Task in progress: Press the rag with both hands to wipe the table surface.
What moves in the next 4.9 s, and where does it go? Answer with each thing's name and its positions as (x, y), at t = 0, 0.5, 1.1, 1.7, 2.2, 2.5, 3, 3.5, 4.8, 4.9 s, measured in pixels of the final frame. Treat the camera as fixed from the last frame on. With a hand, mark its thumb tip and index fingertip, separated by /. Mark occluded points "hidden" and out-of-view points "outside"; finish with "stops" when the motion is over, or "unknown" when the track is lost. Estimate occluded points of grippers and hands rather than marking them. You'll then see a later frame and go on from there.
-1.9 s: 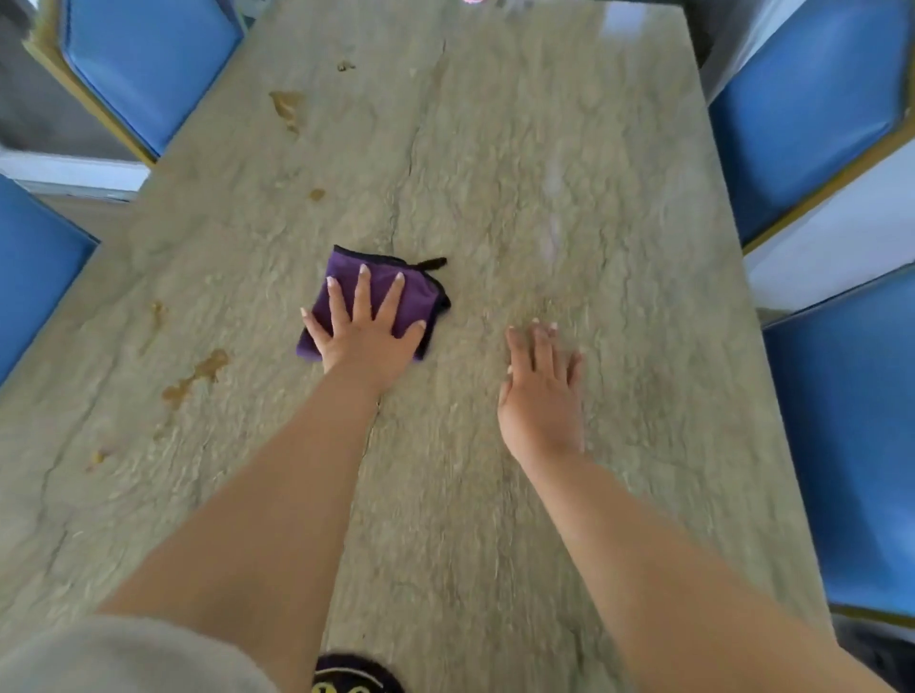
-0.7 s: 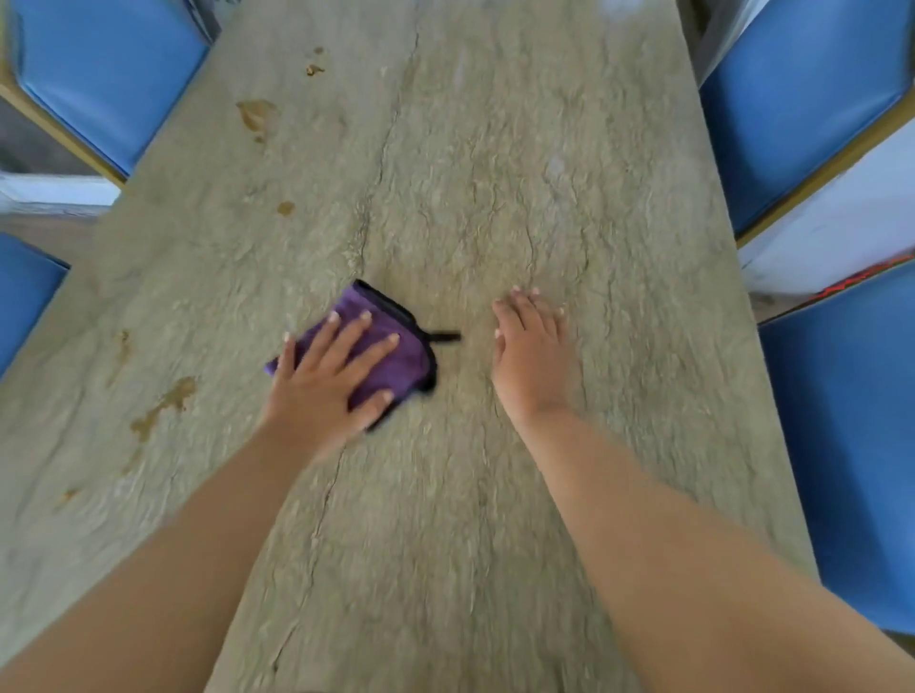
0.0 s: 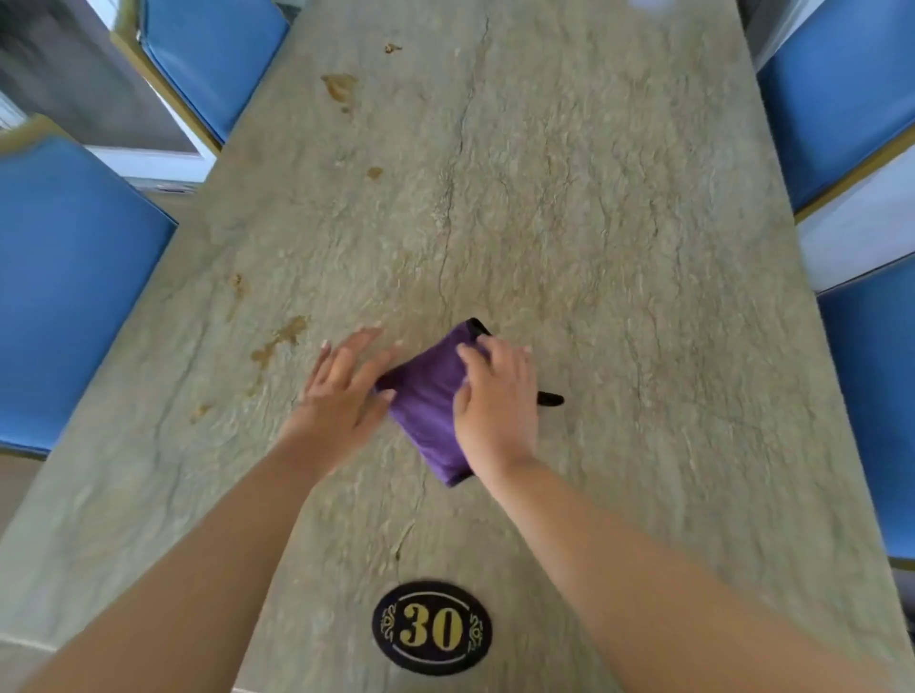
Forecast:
purple rag with black trim: (457, 400) (429, 304) (442, 390) (379, 518) (306, 630) (217, 546) (220, 533) (68, 558) (272, 298) (255, 325)
left hand: (392, 393)/(395, 347) (305, 420)/(318, 362) (290, 422)/(314, 371) (212, 500)/(261, 463) (160, 522)/(215, 490) (135, 510)/(176, 484) (142, 443)/(176, 384) (140, 437)/(177, 382) (164, 365)/(234, 279) (164, 366)/(236, 282)
right hand: (465, 384)/(470, 348) (385, 292)/(422, 258) (395, 366)/(443, 336) (333, 486)/(392, 449) (264, 587)/(344, 547) (172, 513)/(234, 471) (194, 481)/(262, 474) (51, 502)/(126, 488) (235, 279)/(290, 254) (222, 310)/(273, 276)

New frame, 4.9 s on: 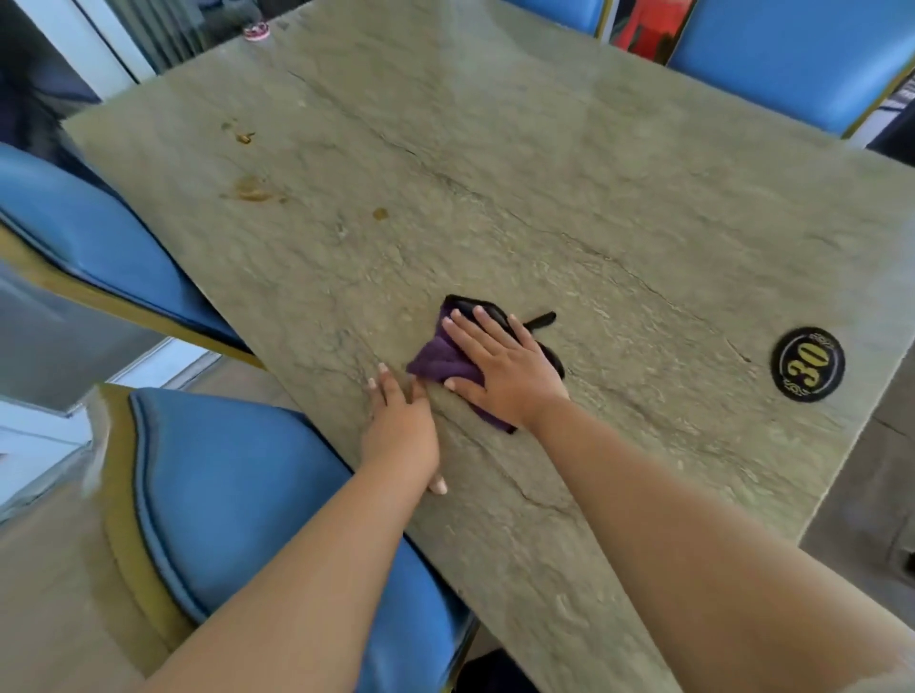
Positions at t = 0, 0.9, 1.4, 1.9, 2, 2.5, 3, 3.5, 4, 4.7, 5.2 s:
purple rag with black trim: (485, 359) (576, 413) (413, 365) (417, 436) (404, 415) (519, 534) (623, 619) (599, 527) (538, 443) (423, 386) (472, 225)
left hand: (438, 483)/(406, 366) (394, 418)/(399, 362) (327, 422)/(362, 295) (322, 421)/(360, 294) (330, 416)/(362, 293) (434, 499)/(497, 388) (434, 556)/(518, 433) (436, 557)/(520, 438) (515, 406)/(551, 393) (408, 436)/(470, 401) (493, 258)/(516, 217)
right hand: (446, 378)/(450, 317) (534, 398)/(577, 355) (370, 355)/(413, 310) (353, 458)/(427, 388) (338, 439)/(401, 367) (452, 541)/(521, 468) (569, 569)/(644, 547) (549, 478)/(628, 475) (593, 465)/(618, 418) (551, 408)/(583, 374) (489, 324)/(531, 306)

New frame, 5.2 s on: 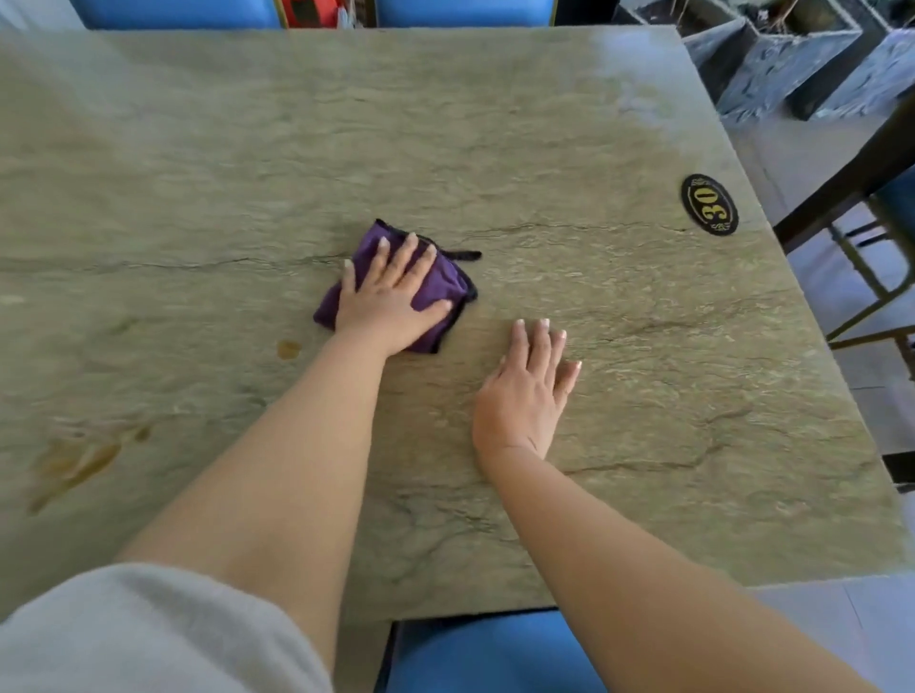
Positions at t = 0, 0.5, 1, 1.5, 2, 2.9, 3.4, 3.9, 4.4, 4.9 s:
purple rag with black trim: (396, 286) (324, 330) (351, 354) (384, 239) (326, 410) (386, 428) (369, 287) (235, 300) (325, 344) (281, 516)
left hand: (448, 301)/(429, 247) (370, 339)/(359, 285) (370, 371)/(415, 342) (416, 253)/(422, 209) (362, 432)/(357, 368) (308, 390)/(313, 353) (233, 398)/(213, 353) (201, 397)/(166, 345) (212, 401)/(195, 345) (223, 404)/(247, 366)
right hand: (515, 362)/(534, 316) (450, 351)/(454, 298) (460, 351)/(457, 298) (466, 357)/(462, 288) (464, 362)/(447, 309) (389, 421)/(399, 362) (321, 297)/(377, 248) (216, 319)/(177, 293) (330, 353)/(282, 335) (295, 512)/(240, 520)

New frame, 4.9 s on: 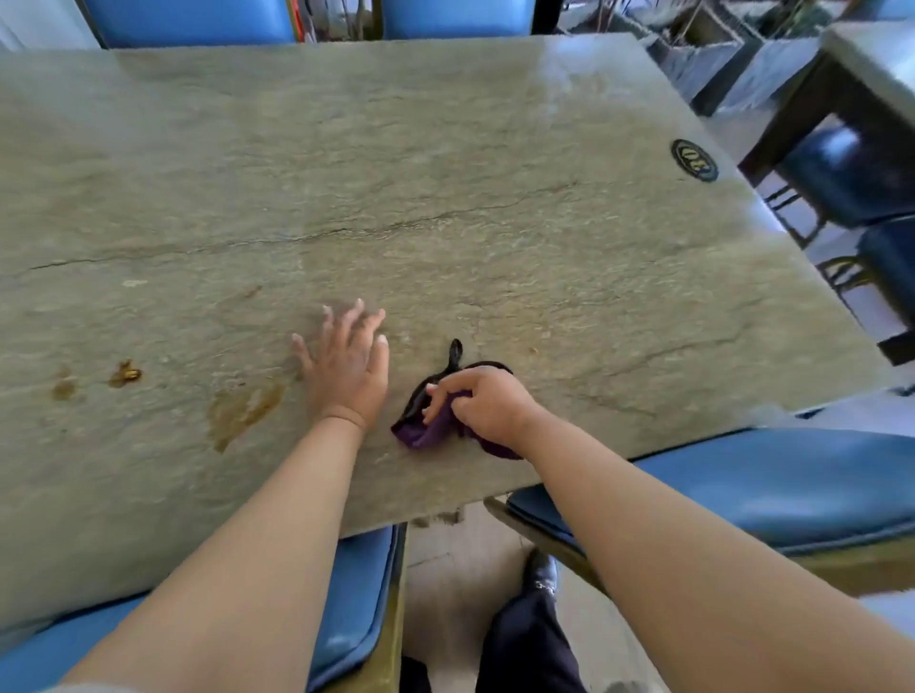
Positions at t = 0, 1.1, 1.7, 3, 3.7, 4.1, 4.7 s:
purple rag with black trim: (457, 409) (549, 355) (501, 447) (432, 484) (555, 401) (409, 444) (354, 309)
left hand: (377, 336)/(378, 311) (421, 360)/(417, 320) (406, 357)/(414, 325) (364, 387)/(345, 340) (410, 409)/(419, 354) (323, 360)/(335, 331) (267, 360)/(253, 307)
right hand: (466, 406)/(426, 416) (545, 365)/(517, 325) (490, 465)/(460, 425) (445, 509)/(395, 494) (512, 393)/(554, 357) (354, 458)/(376, 393) (301, 314)/(326, 270)

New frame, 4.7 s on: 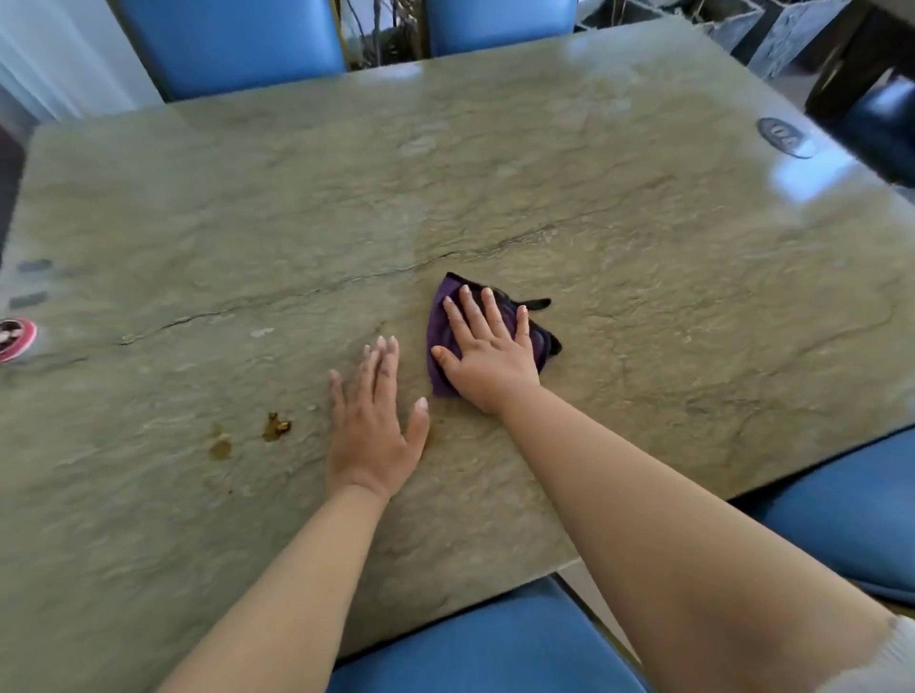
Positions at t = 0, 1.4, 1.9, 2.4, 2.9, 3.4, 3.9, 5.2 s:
purple rag with black trim: (486, 333) (450, 348) (400, 284) (323, 236) (223, 263) (150, 284) (185, 301) (316, 350)
left hand: (419, 397)/(389, 344) (466, 367)/(478, 323) (410, 303)/(424, 268) (355, 254)/(345, 221) (255, 279)/(242, 247) (179, 293)/(165, 263) (217, 312)/(206, 278) (182, 419)/(185, 380)
right hand: (436, 344)/(449, 297) (512, 392)/(536, 344) (463, 311)/(474, 274) (425, 282)/(452, 257) (290, 315)/(306, 273) (287, 314)/(302, 273) (313, 355)/(321, 308) (273, 359)/(311, 313)

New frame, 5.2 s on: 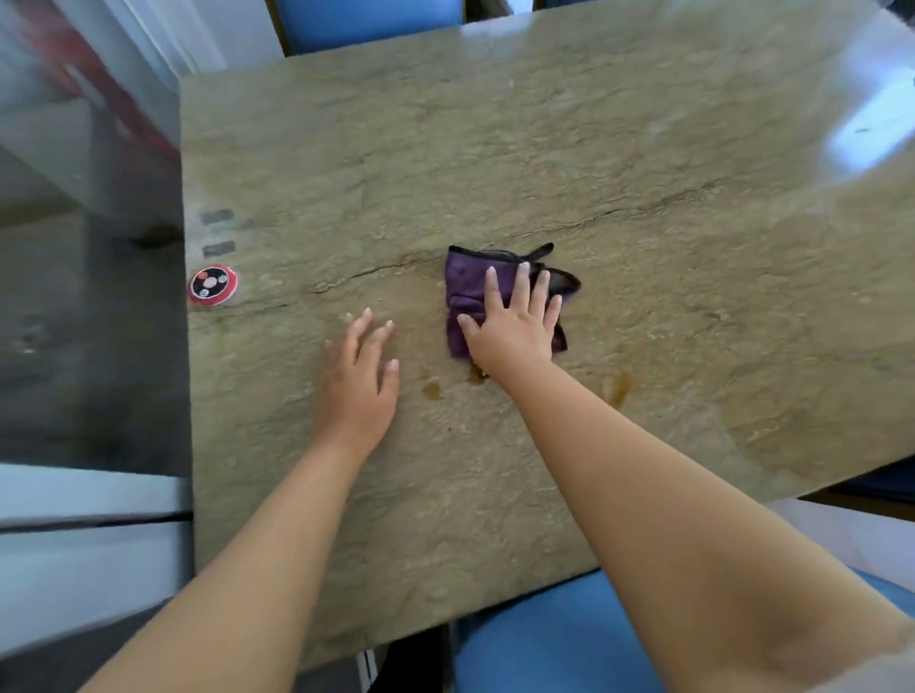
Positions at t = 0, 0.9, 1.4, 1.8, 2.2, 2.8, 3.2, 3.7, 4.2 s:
purple rag with black trim: (505, 302) (311, 327) (275, 375) (316, 370) (340, 456) (353, 530) (382, 494) (485, 365) (500, 458)
left hand: (390, 363)/(386, 326) (320, 436)/(276, 401) (288, 538)/(266, 514) (278, 546)/(273, 533) (267, 605)/(254, 588) (259, 623)/(229, 578) (302, 531)/(269, 483) (354, 494)/(321, 451) (394, 464)/(378, 419)
right hand: (468, 309)/(496, 266) (291, 365)/(251, 332) (253, 415)/(212, 381) (296, 407)/(256, 369) (352, 491)/(293, 473) (376, 577)/(313, 568) (380, 555)/(336, 525) (442, 396)/(436, 347) (504, 518)/(450, 474)

